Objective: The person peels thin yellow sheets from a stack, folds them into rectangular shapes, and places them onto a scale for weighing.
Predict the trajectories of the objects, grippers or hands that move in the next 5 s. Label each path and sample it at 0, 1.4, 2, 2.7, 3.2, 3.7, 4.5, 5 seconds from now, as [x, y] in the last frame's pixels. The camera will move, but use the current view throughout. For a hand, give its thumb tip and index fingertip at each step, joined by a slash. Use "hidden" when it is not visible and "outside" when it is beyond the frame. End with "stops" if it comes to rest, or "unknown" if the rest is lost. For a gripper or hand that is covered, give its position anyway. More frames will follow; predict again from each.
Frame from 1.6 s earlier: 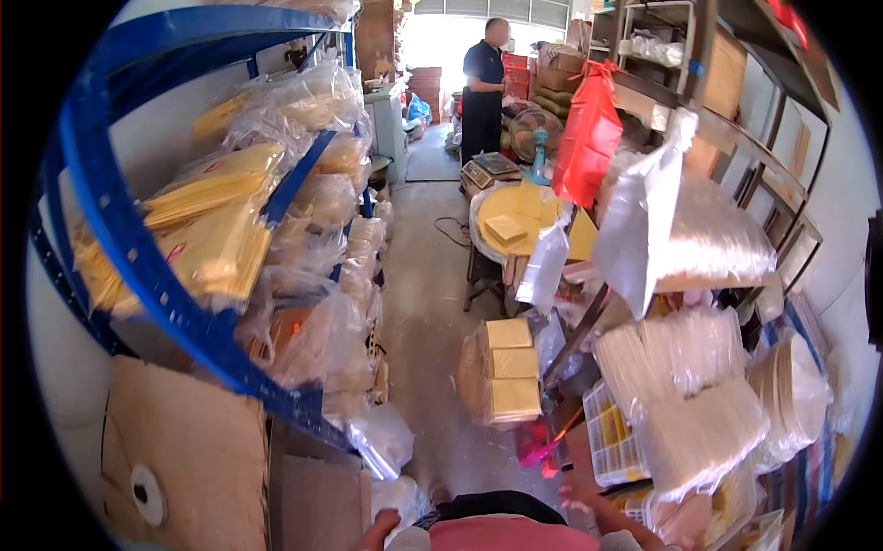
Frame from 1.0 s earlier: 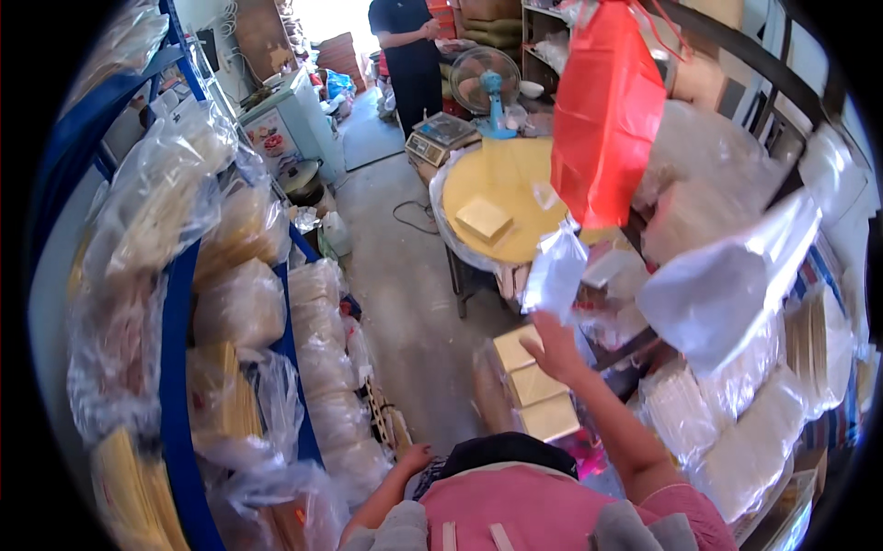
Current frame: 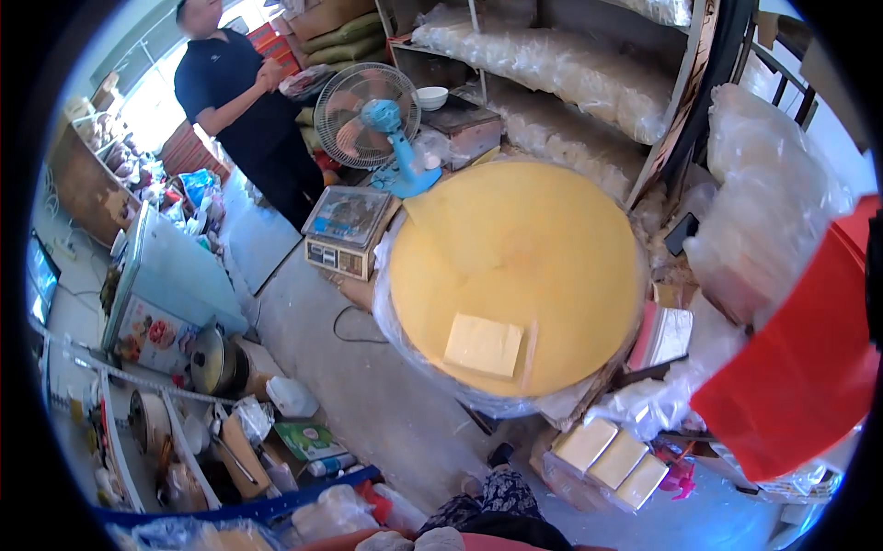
clear bag of folded yellow sheets: [483, 346] [483, 346] [483, 346] [483, 346] [489, 351] [455, 346] stops
left hand: [433, 535]/[427, 528] [409, 414]/[417, 405] [414, 398]/[422, 397] [441, 396]/[449, 394] [476, 380]/[482, 361] [457, 335]/[447, 303] [449, 326]/[453, 321] [449, 323]/[455, 321]
right hand: [561, 539]/[565, 542] [459, 460]/[464, 462] [460, 436]/[464, 434] [552, 355]/[559, 355] [544, 337]/[546, 343] [465, 332]/[467, 333] [477, 349]/[482, 350] [480, 343]/[486, 343]

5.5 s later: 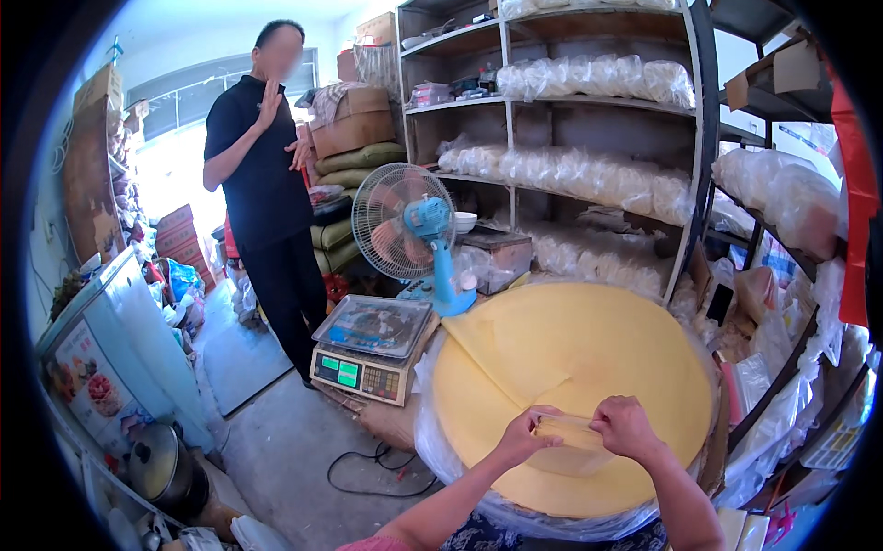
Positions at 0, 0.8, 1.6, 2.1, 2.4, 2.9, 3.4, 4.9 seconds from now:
left hand: [561, 442]/[558, 413] [560, 441]/[554, 416] [560, 443]/[554, 413] [287, 242]/[245, 218] [398, 297]/[375, 260] [554, 434]/[559, 407] [562, 437]/[558, 407] [561, 450]/[558, 425]
right hand: [594, 426]/[602, 425] [574, 425]/[582, 425] [550, 421]/[562, 421] [557, 413]/[562, 413] [560, 413]/[567, 414] [542, 419]/[547, 416] [540, 417]/[547, 414] [567, 474]/[576, 417]

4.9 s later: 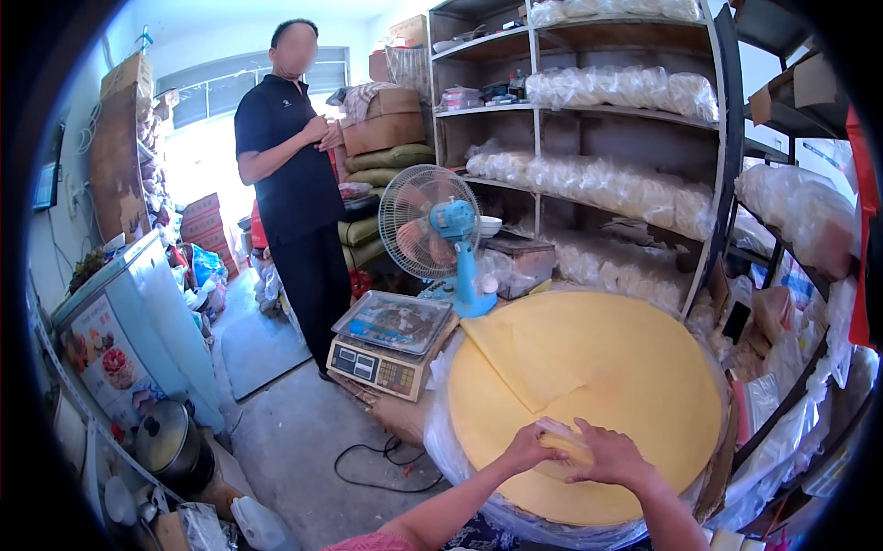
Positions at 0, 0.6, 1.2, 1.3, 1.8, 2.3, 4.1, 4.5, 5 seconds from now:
clear bag of folded yellow sheets: [566, 449] [562, 451] [673, 498] outside outside outside [690, 540] stops
small folded yellow sheet: [521, 361] [521, 361] [521, 361] [521, 361] [521, 361] [521, 361] [558, 440] stops
left hand: [567, 454]/[566, 430] [563, 458]/[561, 436] [537, 467]/[537, 441] [554, 479]/[556, 453] [543, 486]/[550, 462] [562, 490]/[570, 464] [518, 464]/[536, 464] [535, 439]/[525, 438] [545, 470]/[553, 437]
right hand: [570, 479]/[583, 423] [574, 471]/[587, 448] [681, 530]/[692, 515] outside outside outside [595, 485]/[577, 470] [585, 456]/[594, 458] [557, 462]/[576, 436]

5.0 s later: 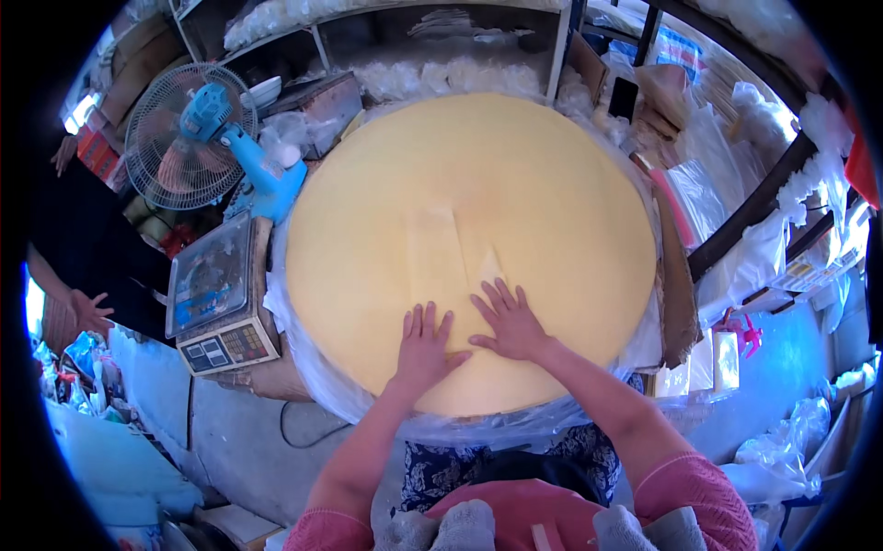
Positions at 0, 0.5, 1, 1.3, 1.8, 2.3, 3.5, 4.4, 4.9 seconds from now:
small folded yellow sheet: [458, 289] [463, 319] [466, 333] [474, 342] [467, 312] [467, 303] [469, 305] [220, 265] [212, 285]
left hand: [465, 354]/[450, 312] [437, 385]/[452, 359] [428, 290]/[417, 287] [416, 313]/[429, 304] [407, 329]/[422, 313] [433, 331]/[425, 329] [451, 299]/[438, 273] [221, 302]/[196, 284] [365, 354]/[360, 328]
right hand: [473, 339]/[477, 295] [524, 372]/[492, 353] [529, 364]/[495, 354] [525, 365]/[498, 351] [500, 311]/[509, 309] [496, 299]/[510, 298] [488, 305]/[496, 274] [512, 369]/[509, 351] [516, 400]/[510, 386]

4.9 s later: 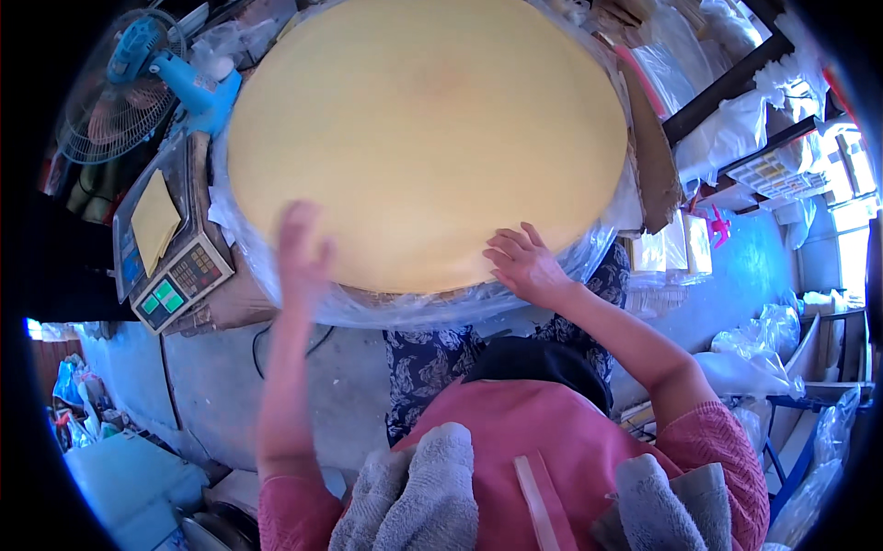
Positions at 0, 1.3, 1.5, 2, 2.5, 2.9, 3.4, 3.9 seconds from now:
large round yellow sheet: [428, 131] [427, 121] [428, 118] [430, 119] [437, 107] [463, 86] [511, 25] [522, 111]
left hand: [326, 240]/[317, 209] [444, 261]/[449, 245] [444, 267]/[450, 249] [451, 247]/[434, 210] unknown
right hand: [499, 270]/[491, 255] [479, 241]/[465, 241] [483, 239]/[470, 237] [538, 225]/[517, 207] [611, 166]/[594, 135] [649, 134]/[645, 125] [738, 87]/[729, 56] [691, 305]/[689, 294]

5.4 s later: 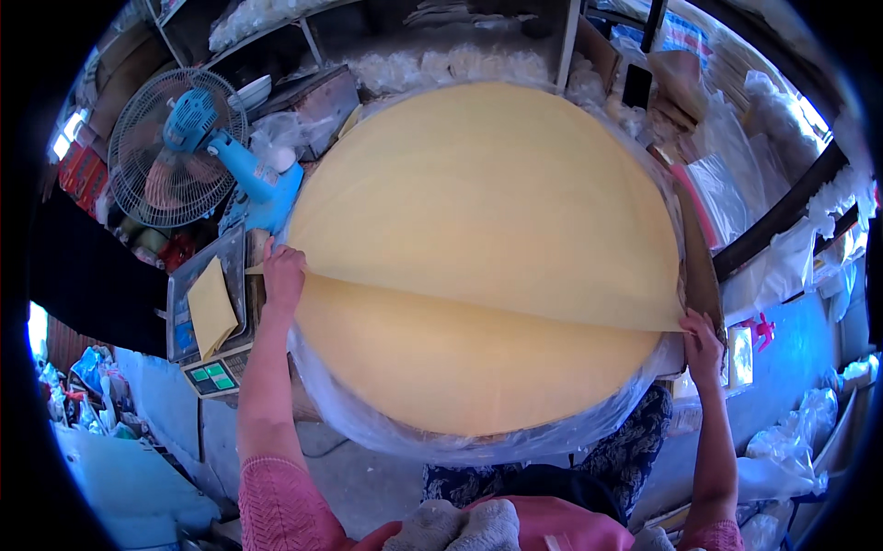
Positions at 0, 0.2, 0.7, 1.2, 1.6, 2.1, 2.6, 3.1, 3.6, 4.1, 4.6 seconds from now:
large round yellow sheet: [486, 220] [484, 228] [492, 239] [485, 238] [472, 235] [482, 235] [500, 240] [498, 240] [480, 266] [487, 286] [489, 283]
left hand: [295, 262]/[299, 264] [294, 269]/[300, 272] [312, 250]/[315, 255] [439, 292]/[424, 257] [444, 292]/[431, 258] [334, 255]/[317, 238] [511, 344]/[498, 304] [514, 340]/[503, 301] [511, 341]/[498, 304] [508, 335]/[496, 302] [488, 264]/[473, 229]
right hand: [691, 332]/[689, 325] [702, 353]/[704, 348] [694, 372]/[696, 367] [686, 361]/[696, 352] [513, 366]/[501, 334] [575, 376]/[572, 343] [567, 368]/[567, 336] [586, 227]/[594, 197] [563, 224]/[562, 209] [552, 301]/[551, 290] [538, 313]/[537, 292]

